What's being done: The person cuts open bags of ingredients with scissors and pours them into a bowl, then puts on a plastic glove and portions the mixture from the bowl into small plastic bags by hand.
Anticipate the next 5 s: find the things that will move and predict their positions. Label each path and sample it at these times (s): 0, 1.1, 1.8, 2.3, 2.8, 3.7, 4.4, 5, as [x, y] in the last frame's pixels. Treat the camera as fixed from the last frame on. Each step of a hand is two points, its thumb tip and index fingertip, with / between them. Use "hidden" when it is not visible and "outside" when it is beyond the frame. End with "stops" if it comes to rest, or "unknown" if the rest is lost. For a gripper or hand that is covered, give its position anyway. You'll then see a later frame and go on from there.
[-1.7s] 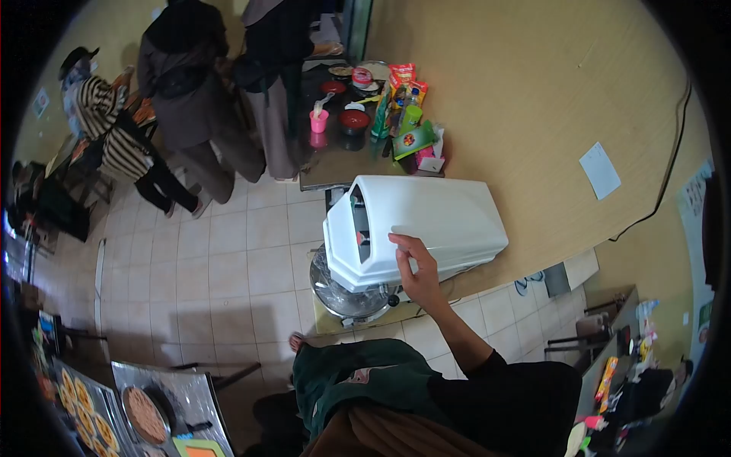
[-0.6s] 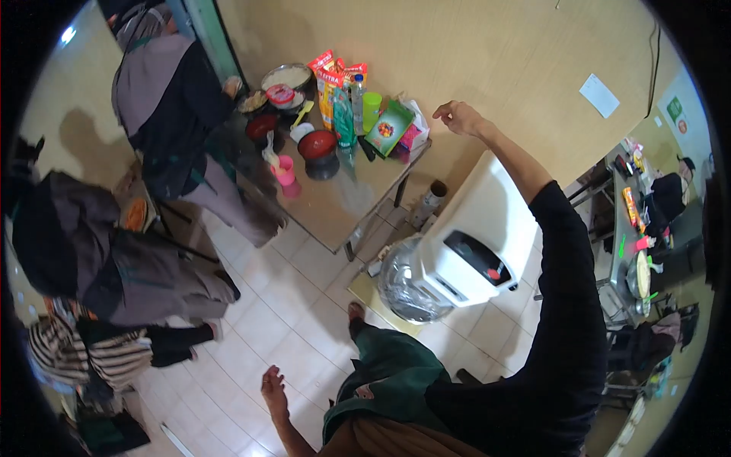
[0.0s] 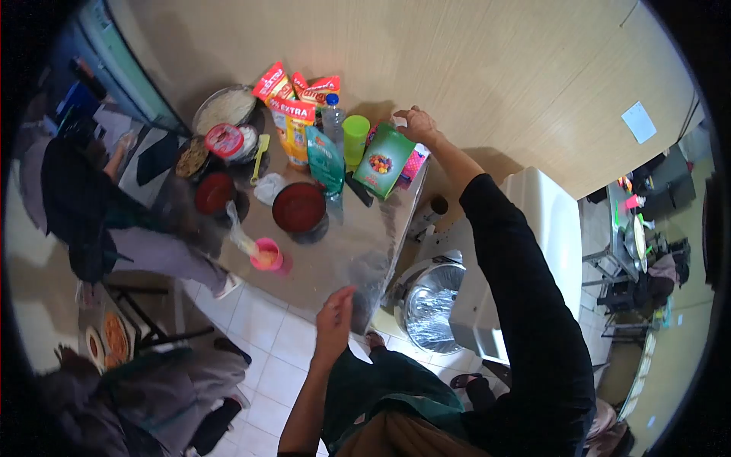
green glove packet: [384, 160] [394, 150] [391, 176] [389, 206] [390, 198] [373, 205] [404, 217] [404, 217]
clear plastic glove: hidden hidden [392, 137] [382, 161] [390, 97] [438, 207] [527, 438] [589, 385]
left hand: [349, 302]/[351, 290] [401, 148]/[389, 128] [392, 157]/[379, 140] [385, 191]/[371, 174] [377, 180]/[367, 168] [359, 227]/[348, 225] [506, 428]/[509, 425] [585, 386]/[582, 381]
right hand: [398, 130]/[394, 116] [409, 103]/[407, 109] [411, 100]/[416, 95] [393, 156]/[392, 156] [440, 80]/[431, 82] [502, 210]/[485, 208] [551, 442]/[545, 440] [594, 404]/[597, 399]

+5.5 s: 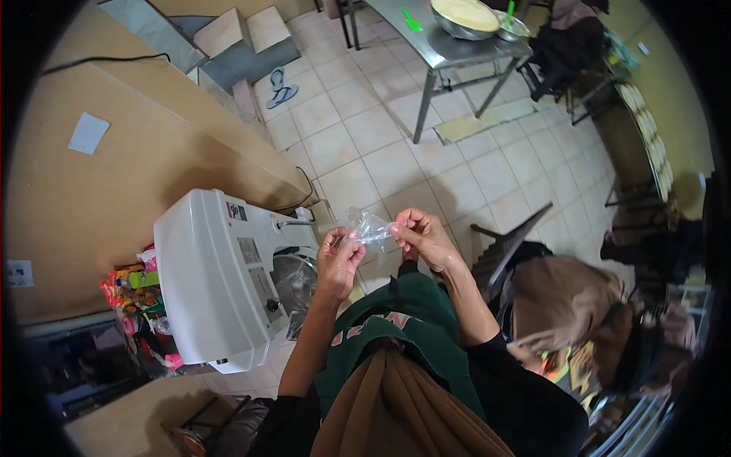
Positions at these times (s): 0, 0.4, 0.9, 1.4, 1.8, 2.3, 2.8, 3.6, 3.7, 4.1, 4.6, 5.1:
clear plastic glove: [369, 228] [365, 127] [322, 32] outside [234, 15] [192, 23] [160, 43] [119, 104] [114, 109] [98, 130] hidden hidden
left hand: [351, 237]/[344, 230] [377, 136]/[370, 137] [331, 44]/[325, 40] [285, 0]/outside [240, 17]/[237, 19] [202, 18]/[199, 20] [169, 35]/[167, 37] [120, 90]/[118, 93] [116, 95]/[114, 97] [104, 114]/[103, 118] [120, 148]/[124, 145] [118, 143]/[120, 144]
right hand: [390, 231]/[393, 228] [390, 151]/[380, 143] [339, 23]/[319, 39] outside/[276, 3] [236, 13]/[237, 9] [198, 14]/[196, 23] [156, 39]/[156, 49] [114, 107]/[122, 115] [108, 113]/[118, 120] [90, 136]/[97, 146] [96, 165]/[94, 175] [105, 177]/[106, 180]

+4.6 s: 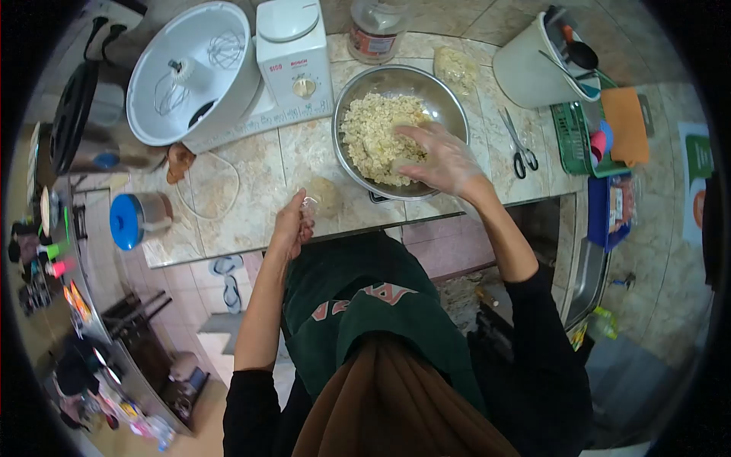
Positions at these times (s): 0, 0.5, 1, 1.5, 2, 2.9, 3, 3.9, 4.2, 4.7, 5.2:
small clear plastic bag of mixture: [321, 197] [315, 199] [315, 197] [314, 195] [319, 193] [312, 208] [309, 211] [296, 208] [297, 203] [293, 208] [292, 209]
left hand: [304, 191]/[308, 206] [298, 204]/[302, 204] [303, 200]/[303, 204] [300, 198]/[299, 198] [302, 195]/[300, 194] [287, 208]/[293, 205] [285, 209]/[291, 205] [270, 213]/[275, 211] [266, 206]/[272, 201] [262, 210]/[268, 206] [262, 216]/[265, 212]
right hand: [407, 171]/[401, 126] [393, 143]/[378, 126] [409, 124]/[402, 108] [417, 127]/[406, 113] [417, 110]/[408, 111] [296, 195]/[300, 201] [296, 201]/[298, 202] [282, 207]/[281, 201] [300, 189]/[298, 188] [294, 193]/[291, 180] [288, 187]/[297, 182]

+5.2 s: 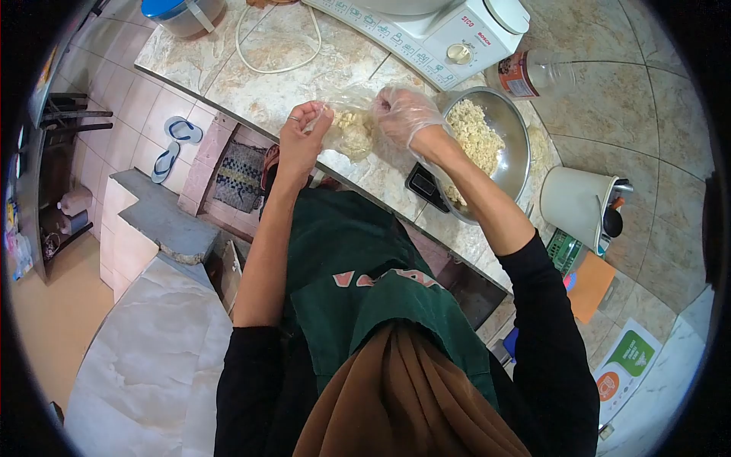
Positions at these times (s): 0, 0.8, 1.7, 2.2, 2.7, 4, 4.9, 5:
small clear plastic bag of mixture: [349, 128] [341, 129] [375, 127] [380, 127] [383, 129] [374, 129] stops
left hand: [323, 107]/[324, 107] [313, 112]/[307, 109] [349, 117]/[354, 120] [356, 120]/[364, 108] [365, 118]/[371, 102] [358, 125]/[363, 99] stops
right hand: [380, 107]/[384, 111] [370, 112]/[378, 117] [514, 150]/[512, 133] [479, 156]/[487, 137] [508, 148]/[502, 143] [386, 119]/[382, 105] [440, 152]/[445, 130] [443, 149]/[449, 130]

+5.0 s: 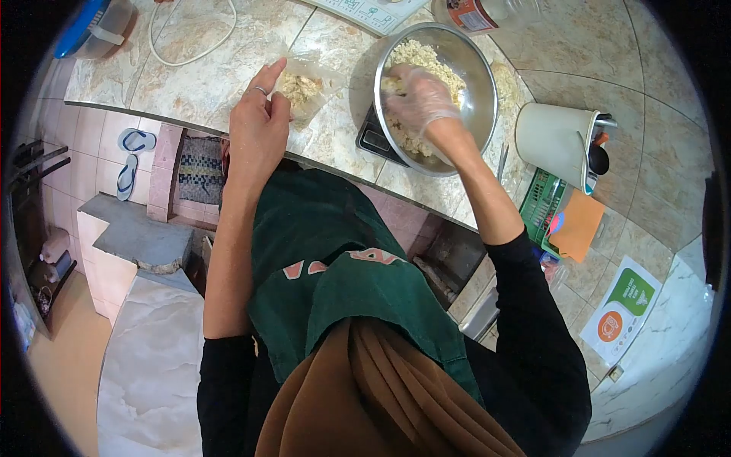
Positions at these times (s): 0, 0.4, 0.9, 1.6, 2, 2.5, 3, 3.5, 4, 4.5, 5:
small clear plastic bag of mixture: [302, 91] [306, 87] [300, 87] [310, 87] [294, 76] [274, 71] [284, 71] [302, 71] [304, 69] [300, 69] [297, 70]
left hand: [279, 97]/[282, 67] [282, 96]/[285, 65] [277, 98]/[282, 65] [285, 96]/[294, 62] [263, 82]/[278, 46] [242, 81]/[261, 43] [254, 87]/[272, 51] [269, 86]/[287, 48] stops
right hand: [389, 97]/[394, 75] [405, 78]/[400, 65] [494, 59]/[467, 51] [497, 130]/[497, 133] [407, 183]/[401, 175] [332, 101]/[329, 90] [323, 69]/[323, 57] [429, 89]/[452, 70] [443, 78]/[446, 69] [472, 93]/[468, 87] [486, 92]/[470, 86]

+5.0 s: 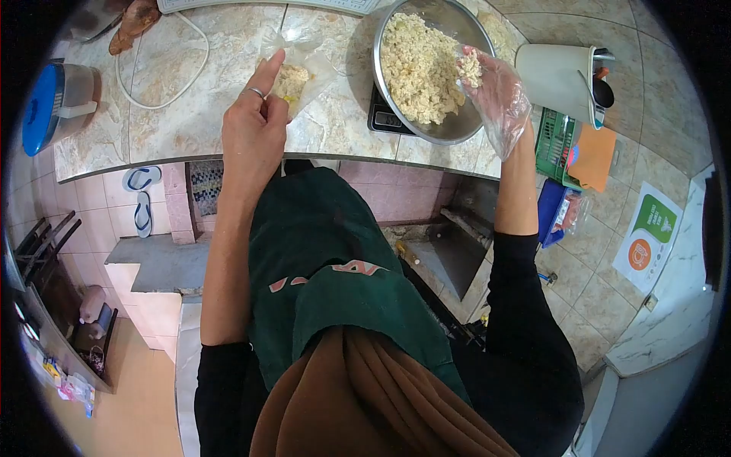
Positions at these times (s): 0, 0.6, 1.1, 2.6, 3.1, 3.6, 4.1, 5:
right hand: [485, 55]/[468, 50] [468, 64]/[458, 58] [468, 56]/[449, 51] [452, 94]/[450, 75] [411, 97]/[403, 82] [463, 61]/[447, 59] [469, 55]/[450, 56] [362, 42]/[337, 54]

